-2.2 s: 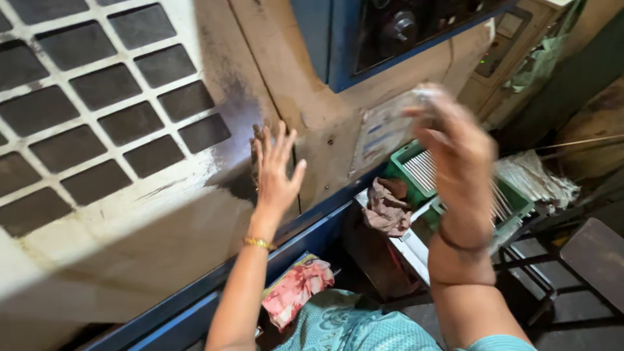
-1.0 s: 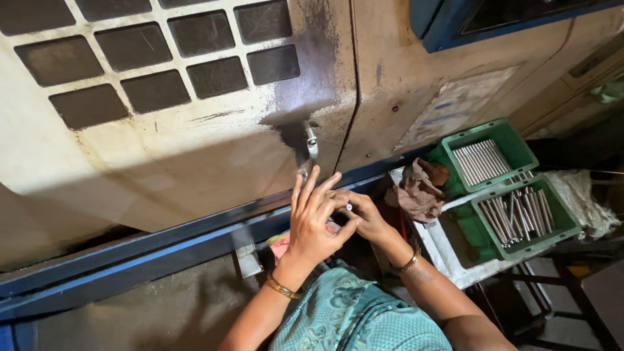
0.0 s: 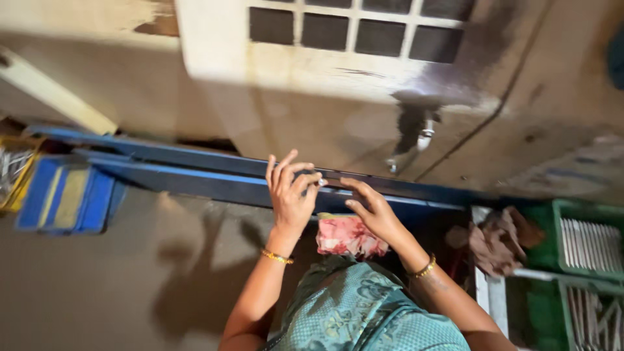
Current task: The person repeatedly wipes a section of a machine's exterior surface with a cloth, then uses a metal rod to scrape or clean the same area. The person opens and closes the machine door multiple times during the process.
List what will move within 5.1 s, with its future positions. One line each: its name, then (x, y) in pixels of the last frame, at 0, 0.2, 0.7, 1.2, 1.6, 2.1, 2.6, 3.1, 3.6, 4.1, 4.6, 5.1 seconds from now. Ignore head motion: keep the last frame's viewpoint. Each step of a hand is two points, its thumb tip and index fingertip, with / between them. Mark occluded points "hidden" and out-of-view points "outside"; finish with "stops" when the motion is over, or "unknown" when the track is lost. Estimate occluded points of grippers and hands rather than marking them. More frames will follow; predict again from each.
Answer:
shiny machined steel rod: (323, 182) (287, 181) (320, 207) (351, 174) (324, 186) (349, 201) (384, 209) (456, 250) (479, 272) (490, 281) (514, 229) (472, 228)
small flat metal gauge: hidden hidden hidden hidden hidden hidden hidden hidden hidden hidden (482, 224) (450, 219)
left hand: (317, 182)/(317, 178) (286, 180)/(284, 178) (325, 209)/(315, 201) (307, 197)/(301, 182) (330, 192)/(324, 178) (359, 209)/(351, 196) (386, 203)/(386, 202) (452, 252)/(456, 243) (461, 272)/(469, 265) (479, 259)/(478, 256) (482, 211)/(489, 223) (451, 196)/(451, 212)
right hand: (346, 204)/(342, 181) (341, 213)/(333, 194) (322, 219)/(316, 201) (354, 173)/(349, 167) (323, 191)/(317, 185) (336, 203)/(332, 195) (371, 211)/(369, 203) (454, 238)/(454, 241) (472, 273)/(479, 269) (482, 274)/(489, 280) (507, 234)/(507, 226) (481, 235)/(472, 228)

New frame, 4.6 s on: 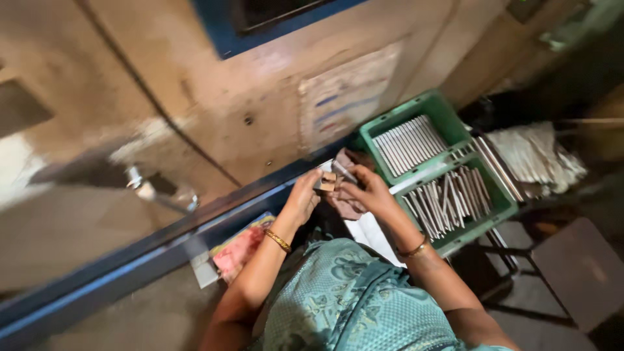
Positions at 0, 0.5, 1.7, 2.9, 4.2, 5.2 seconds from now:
shiny machined steel rod: (346, 174) (304, 203) (304, 208) (314, 206) (372, 212) (416, 134)
small flat metal gauge: (328, 181) (288, 203) (295, 204) (307, 199) hidden hidden
left hand: (320, 170)/(333, 176) (276, 181)/(285, 195) (282, 178)/(291, 199) (296, 174)/(306, 192) (358, 198)/(355, 194) (390, 180)/(397, 162)
right hand: (343, 183)/(341, 174) (312, 206)/(305, 202) (307, 218)/(305, 202) (326, 208)/(319, 208) (371, 221)/(373, 213) (404, 132)/(407, 121)

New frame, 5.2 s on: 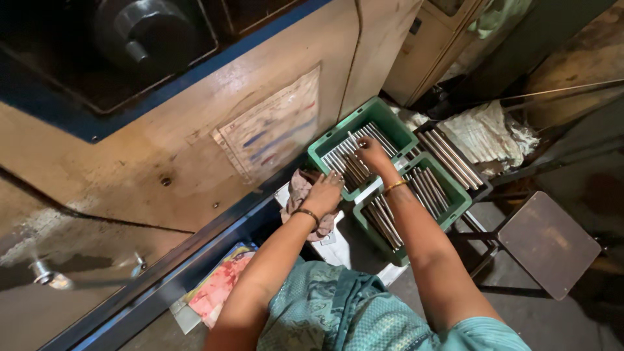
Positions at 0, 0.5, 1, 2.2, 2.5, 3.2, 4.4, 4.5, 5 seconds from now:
pinkish-brown rag: (305, 203) (305, 203) (305, 203) (305, 203) (305, 203) (313, 205) (329, 191) (325, 196) (338, 203)
left hand: (344, 194)/(348, 174) (337, 201)/(345, 175) (335, 200)/(345, 175) (347, 153)/(339, 141) (346, 154)/(338, 140) (311, 221)/(310, 202) (334, 197)/(316, 165) (327, 182)/(323, 172) (337, 181)/(344, 183)
right hand: (346, 145)/(348, 133) (353, 152)/(348, 146) (347, 148)/(334, 136) (340, 142)/(333, 139) (340, 143)/(334, 136) (362, 176)/(363, 156) (352, 188)/(314, 189) (349, 186)/(306, 191) (365, 186)/(338, 148)

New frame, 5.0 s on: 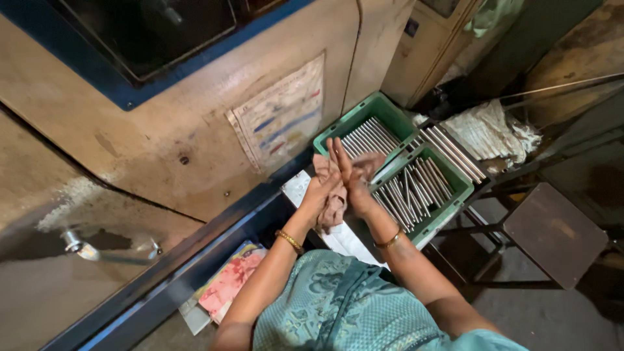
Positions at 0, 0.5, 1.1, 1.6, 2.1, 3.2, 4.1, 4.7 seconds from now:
pinkish-brown rag: (336, 187) (323, 169) (305, 182) (349, 176) (359, 198) (317, 205) (233, 259) (160, 346)
dull steel rod: hidden hidden hidden hidden (413, 192) (278, 173) (200, 221) (175, 297)
left hand: (336, 170)/(343, 174) (328, 172)/(332, 171) (295, 153)/(308, 150) (343, 161)/(333, 148) (351, 171)/(364, 173) (306, 177)/(313, 184) (213, 231)/(216, 230) (188, 308)/(172, 296)
right hand: (361, 170)/(336, 138) (337, 165)/(332, 144) (324, 183)/(329, 156) (337, 185)/(326, 169) (407, 196)/(415, 194) (306, 217)/(298, 192) (251, 254)/(239, 227) (175, 301)/(159, 283)

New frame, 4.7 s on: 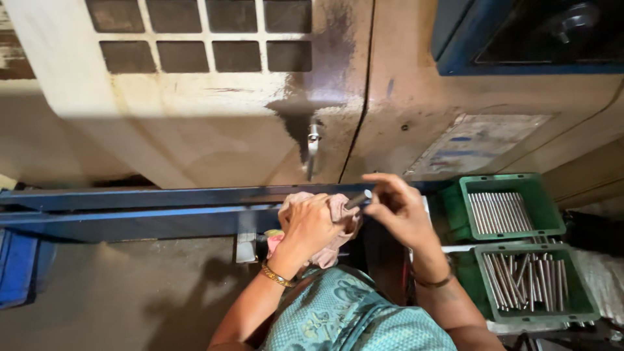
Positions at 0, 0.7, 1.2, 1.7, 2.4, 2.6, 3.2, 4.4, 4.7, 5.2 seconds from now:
pinkish-brown rag: (322, 226) (291, 233) (224, 208) (281, 241) (371, 225) (400, 217) (435, 219) stops
dull steel rod: (355, 202) (261, 210) (283, 200) (314, 215) (366, 198) (378, 194) (412, 184) (301, 210) (289, 233) (296, 211)
left hand: (350, 217)/(340, 203) (272, 209)/(272, 204) (219, 202)/(210, 190) (311, 236)/(305, 221) (374, 190)/(382, 202) (391, 207)/(395, 206) (375, 207)/(377, 193) (268, 210)/(282, 202) (276, 224)/(290, 224) (261, 206)/(269, 204)
right hand: (366, 202)/(364, 184) (299, 227)/(300, 206) (302, 225)/(307, 224) (311, 225)/(311, 206) (370, 226)/(381, 198) (398, 213)/(408, 196) (421, 175)/(431, 154) (330, 213)/(333, 201) (281, 246)/(287, 233) (325, 217)/(324, 208)

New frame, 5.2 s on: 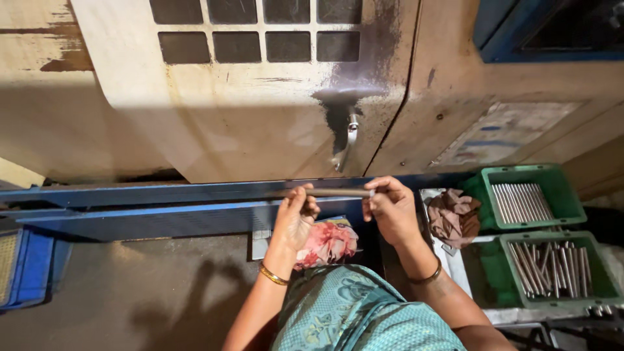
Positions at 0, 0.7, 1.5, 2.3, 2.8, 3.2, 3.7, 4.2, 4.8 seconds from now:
dull steel rod: (338, 193) (351, 168) (416, 96) (414, 55) (400, 58) stops
left hand: (300, 190)/(307, 189) (330, 173)/(337, 169) (367, 110)/(371, 104) (380, 53)/outside (375, 53)/(369, 4) (361, 55)/(361, 34) (360, 53)/(360, 42) (363, 53)/(357, 46) (361, 53)/(362, 40)
right hand: (371, 196)/(368, 188) (378, 155)/(369, 149) (407, 96)/(405, 80) (403, 57)/(411, 43) (385, 66)/(394, 47) (382, 76)/(390, 53) (380, 78)/(384, 52) (384, 72)/(388, 51) (386, 72)/(391, 50)

